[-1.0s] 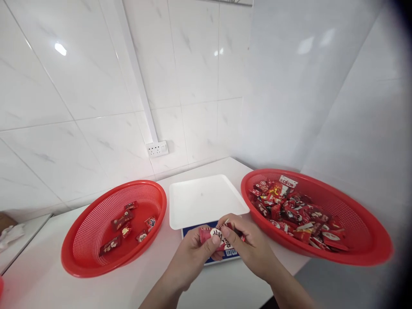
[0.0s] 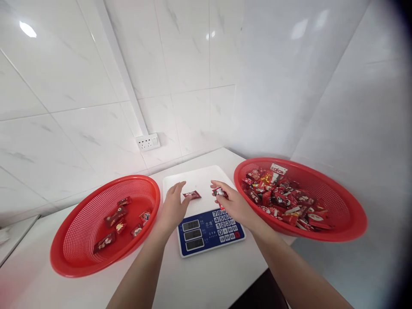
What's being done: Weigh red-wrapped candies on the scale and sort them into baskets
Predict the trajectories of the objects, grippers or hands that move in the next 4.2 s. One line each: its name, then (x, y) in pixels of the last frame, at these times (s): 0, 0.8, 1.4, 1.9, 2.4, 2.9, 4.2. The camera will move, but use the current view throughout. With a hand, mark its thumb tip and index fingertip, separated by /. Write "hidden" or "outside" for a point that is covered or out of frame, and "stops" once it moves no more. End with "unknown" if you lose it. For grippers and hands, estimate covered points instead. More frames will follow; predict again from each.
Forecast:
dark red candy packet: (192, 196) (184, 199) stops
bright red candy packet: (218, 192) (202, 195) stops
left hand: (192, 194)/(189, 184) (197, 204)/(183, 190) (187, 228)/(175, 210) (190, 230)/(180, 212) (193, 232)/(187, 217) (196, 234)/(192, 219) (213, 224)/(216, 212)
right hand: (216, 195)/(210, 182) (209, 199)/(205, 181) (285, 202)/(274, 187) (286, 183)/(283, 179) (291, 204)/(292, 196) (279, 189)/(275, 176) (227, 208)/(229, 207)

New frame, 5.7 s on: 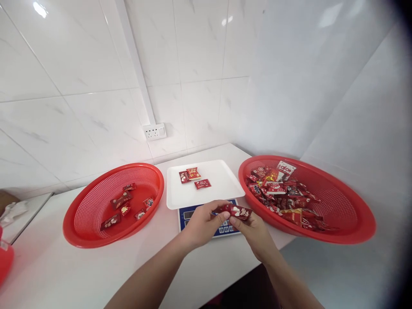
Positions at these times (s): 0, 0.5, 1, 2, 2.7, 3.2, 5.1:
small red candy packet: (225, 209) (191, 188) (183, 185) stops
long maroon candy packet: (239, 212) (230, 208) (215, 234) (207, 264) (209, 253) (192, 192) (192, 190)
left hand: (227, 211)/(233, 205) (190, 186)/(189, 181) (213, 230)/(216, 235) (209, 263)/(202, 276) (203, 258)/(200, 274) (186, 196)/(185, 204) unknown
right hand: (229, 217)/(227, 211) (225, 212)/(218, 220) (214, 238)/(212, 242) (211, 258)/(212, 272) (213, 247)/(212, 261) (218, 242)/(218, 250) (289, 198)/(291, 198)

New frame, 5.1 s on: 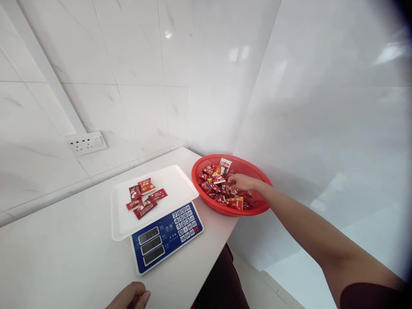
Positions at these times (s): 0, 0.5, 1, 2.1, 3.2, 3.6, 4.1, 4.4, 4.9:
red candy packet with white circle: hidden hidden hidden (164, 201) (164, 201) (164, 201) (154, 202) (162, 200) (166, 203)
right hand: (230, 189)/(231, 189) (232, 179)/(237, 180) (233, 176)/(233, 176) (170, 300)/(159, 292) (183, 267)/(177, 266) (177, 221)/(171, 218) (157, 206)/(150, 198) (163, 203)/(154, 199) (165, 205)/(157, 199)

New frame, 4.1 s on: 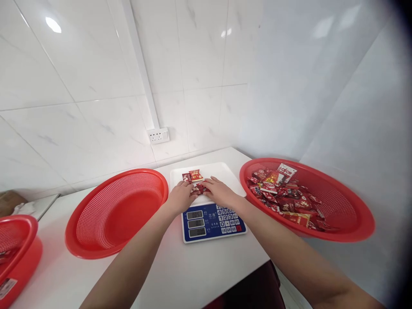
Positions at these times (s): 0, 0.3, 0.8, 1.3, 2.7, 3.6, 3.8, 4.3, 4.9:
bright red candy packet: (205, 185) (206, 186) (209, 189) (210, 190) (216, 180) (160, 179) (139, 184) (143, 189) (143, 189)
long maroon candy packet: (195, 190) (194, 196) (192, 194) (194, 193) (152, 205) (152, 205) (152, 205) (152, 205) hidden
red candy packet with white circle: (203, 188) (209, 188) (213, 191) (213, 194) (218, 184) (170, 187) (148, 193) (152, 195) (151, 195)
left hand: (197, 194)/(197, 190) (195, 195)/(194, 197) (190, 193)/(189, 186) (195, 192)/(194, 188) (197, 191)/(196, 184) (170, 180)/(169, 183) (149, 187)/(144, 193) (153, 190)/(148, 197) (154, 191)/(149, 198)
right hand: (204, 192)/(199, 184) (210, 191)/(203, 186) (212, 192)/(205, 186) (211, 194)/(203, 189) (221, 180)/(212, 178) (219, 189)/(215, 180) (233, 199)/(230, 191) (233, 206)/(229, 197) (229, 206)/(226, 198)

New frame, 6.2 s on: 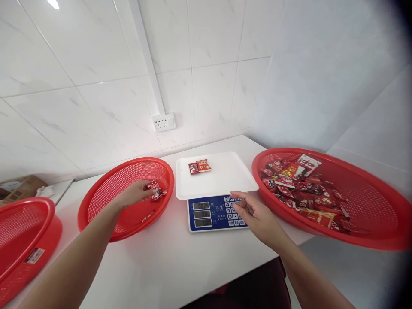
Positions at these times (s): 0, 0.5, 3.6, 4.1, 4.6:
orange and red candy packet: (203, 166) (203, 166) hidden hidden (162, 189)
left hand: (161, 191)/(156, 196) (164, 185)/(163, 183) unknown

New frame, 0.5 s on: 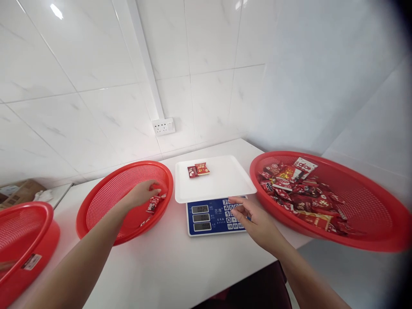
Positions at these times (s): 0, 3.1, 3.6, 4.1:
orange and red candy packet: (202, 169) hidden hidden (162, 193)

